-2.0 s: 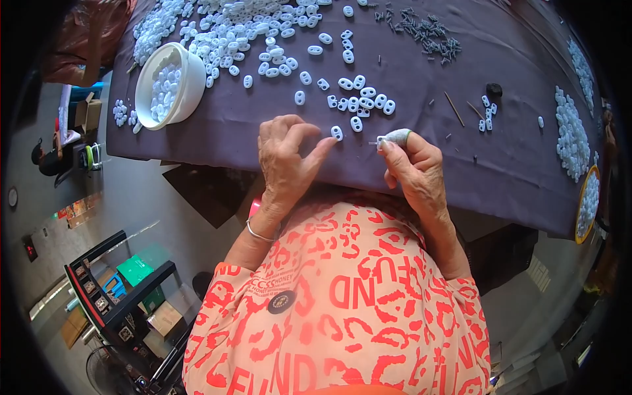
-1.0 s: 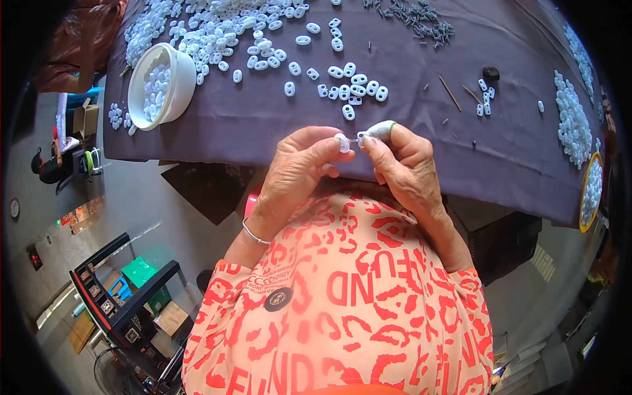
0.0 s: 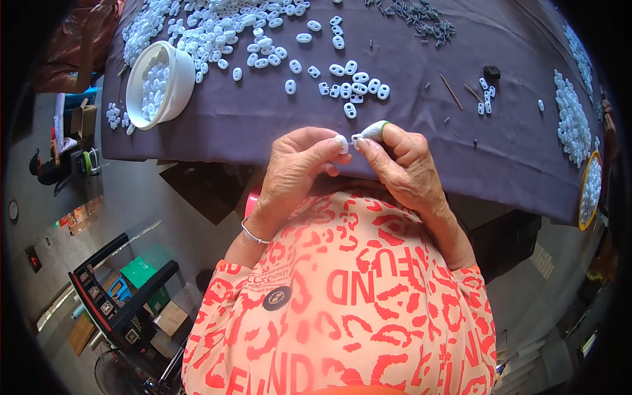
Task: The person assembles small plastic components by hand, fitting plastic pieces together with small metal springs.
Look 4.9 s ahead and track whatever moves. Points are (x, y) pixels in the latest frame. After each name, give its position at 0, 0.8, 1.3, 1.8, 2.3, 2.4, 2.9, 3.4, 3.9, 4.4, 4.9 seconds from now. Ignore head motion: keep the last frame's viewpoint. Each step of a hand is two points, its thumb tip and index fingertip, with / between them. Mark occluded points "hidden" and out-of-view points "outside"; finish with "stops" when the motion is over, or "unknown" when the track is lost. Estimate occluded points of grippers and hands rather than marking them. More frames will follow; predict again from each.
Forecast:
white oval plastic shell: (343, 143) (343, 142) (343, 141) (342, 140) (342, 136) (341, 135) (340, 133) (349, 125) (330, 120) (312, 115) (293, 111)
white plastic insert with spring: (357, 139) (351, 137) (351, 139) (351, 137) (350, 133) (349, 133) (347, 131) hidden hidden hidden hidden
right hand: (362, 144)/(364, 146) (356, 141)/(356, 146) (358, 145)/(360, 147) (356, 143)/(360, 146) (355, 139)/(356, 144) (353, 139)/(354, 144) (353, 136)/(355, 138) (355, 140)/(365, 134) (356, 138)/(369, 134) (356, 145)/(368, 143) (366, 139)/(373, 121)

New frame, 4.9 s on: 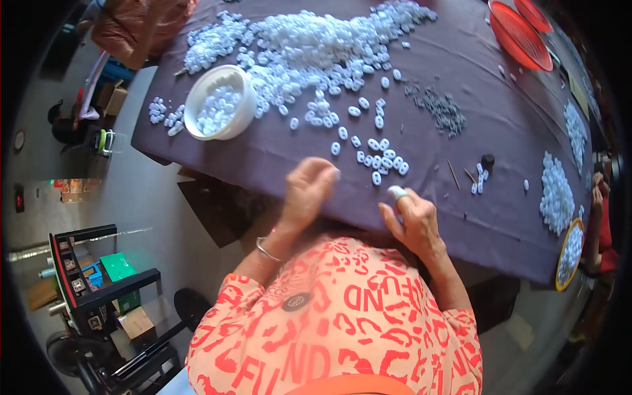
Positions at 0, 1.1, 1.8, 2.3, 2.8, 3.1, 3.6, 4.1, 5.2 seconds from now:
white oval plastic shell: (336, 174) (301, 147) stops
small white plastic insert: (355, 141) (355, 141) (351, 145) (348, 147) (347, 171) (360, 190) (395, 186) (396, 188) (390, 191)
left hand: (335, 172)/(334, 172) (349, 159)/(348, 151) (352, 151)/(355, 145) (347, 147)/(350, 141) (340, 165)/(342, 163) (355, 180)/(359, 179) (351, 166)/(346, 161) (362, 166)/(356, 160) (352, 188)/(353, 184)
right hand: (384, 207)/(392, 194) (394, 206)/(398, 202) (441, 179)/(445, 174) (423, 175)/(428, 172) (367, 156)/(367, 150) (372, 195)/(370, 187) (398, 191)/(402, 189) (402, 193)/(405, 191) (394, 192)/(397, 193)

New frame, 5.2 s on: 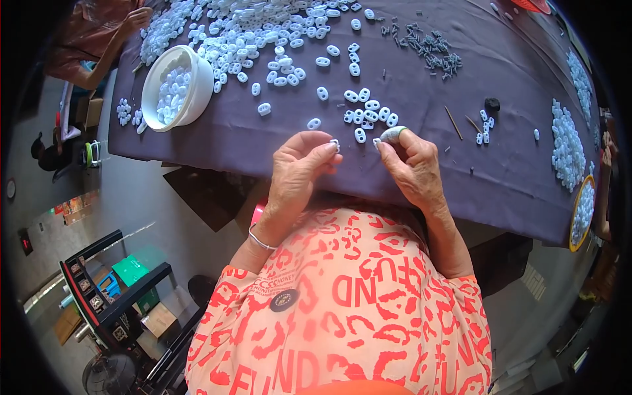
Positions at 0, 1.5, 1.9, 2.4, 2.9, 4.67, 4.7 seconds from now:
small white plastic insert: (376, 143) (373, 157) (370, 157) (364, 155) (367, 155) (372, 153) (372, 153)
small metal spring: (336, 144) (364, 155) stops
left hand: (330, 145)/(331, 140) (362, 159)/(352, 142) (359, 161)/(353, 145) (356, 160)/(350, 145) (358, 159)/(355, 147) (310, 136)/(301, 125) (311, 136)/(304, 124)
right hand: (382, 144)/(386, 144) (379, 161)/(379, 159) (374, 159)/(375, 158) (368, 159)/(368, 159) (370, 163)/(371, 164) (378, 155)/(374, 164) (377, 155)/(374, 164)

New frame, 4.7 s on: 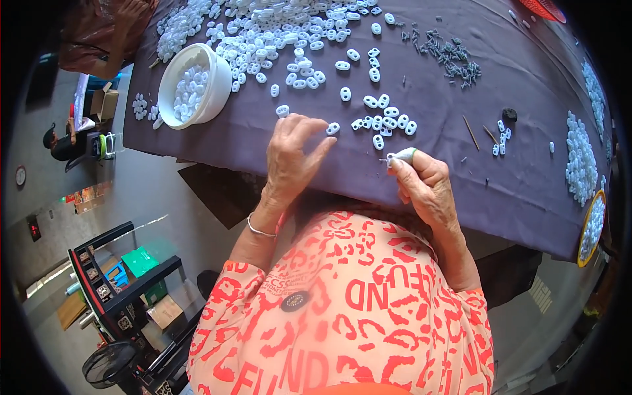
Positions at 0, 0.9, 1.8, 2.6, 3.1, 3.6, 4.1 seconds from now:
white oval plastic shell: (333, 128) (372, 175) (367, 164) (368, 167) stops
small white plastic insert: (390, 160) (377, 155) (383, 160) (379, 164) (375, 165) stops
small metal spring: (382, 160) (369, 155) (376, 160) (373, 166) hidden hidden hidden
left hand: (329, 140)/(322, 128) (373, 180)/(374, 172) (361, 163)/(368, 154) (361, 164)/(366, 158) stops
right hand: (395, 162)/(391, 172) (383, 159)/(376, 165) (389, 164)/(382, 168) (384, 169)/(386, 174) (380, 172)/(383, 176) (377, 171)/(380, 176) (376, 171)/(378, 177)

